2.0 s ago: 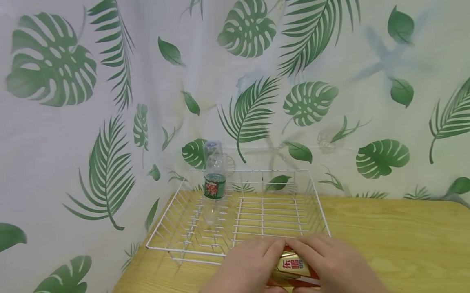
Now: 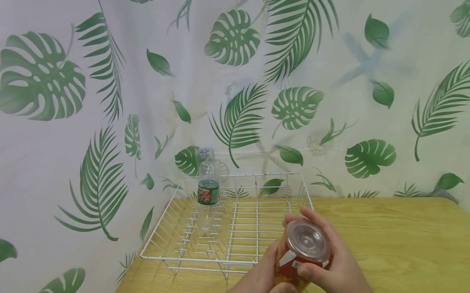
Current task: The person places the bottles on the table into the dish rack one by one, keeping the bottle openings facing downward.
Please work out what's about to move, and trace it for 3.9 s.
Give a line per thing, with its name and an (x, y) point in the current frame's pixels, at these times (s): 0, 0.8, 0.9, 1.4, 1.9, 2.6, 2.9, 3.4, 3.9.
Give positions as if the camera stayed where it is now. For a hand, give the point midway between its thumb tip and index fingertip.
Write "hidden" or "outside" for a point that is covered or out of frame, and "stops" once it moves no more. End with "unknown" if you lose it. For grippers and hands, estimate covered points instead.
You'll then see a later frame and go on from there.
red and gold labeled drink bottle: (301, 256) (304, 256) (304, 256) (306, 253) (306, 254) (302, 252) (289, 242) (244, 223) (218, 202)
left hand: (295, 250) (276, 234) (259, 223) (186, 204) (172, 211) (177, 217) stops
right hand: (300, 226) (302, 230) (303, 230) (305, 226) (306, 225) (306, 222) (297, 209) (255, 193) (229, 179)

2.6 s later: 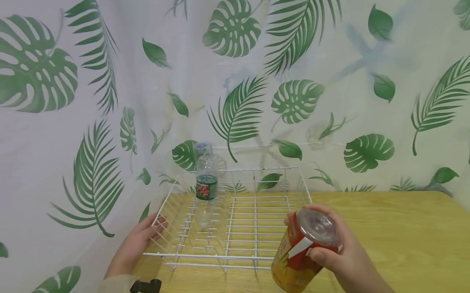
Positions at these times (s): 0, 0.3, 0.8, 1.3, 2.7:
red and gold labeled drink bottle: (303, 248) (291, 239) (244, 220) (217, 198) hidden
right hand: (307, 218) (299, 206) (256, 189) (229, 175) unknown

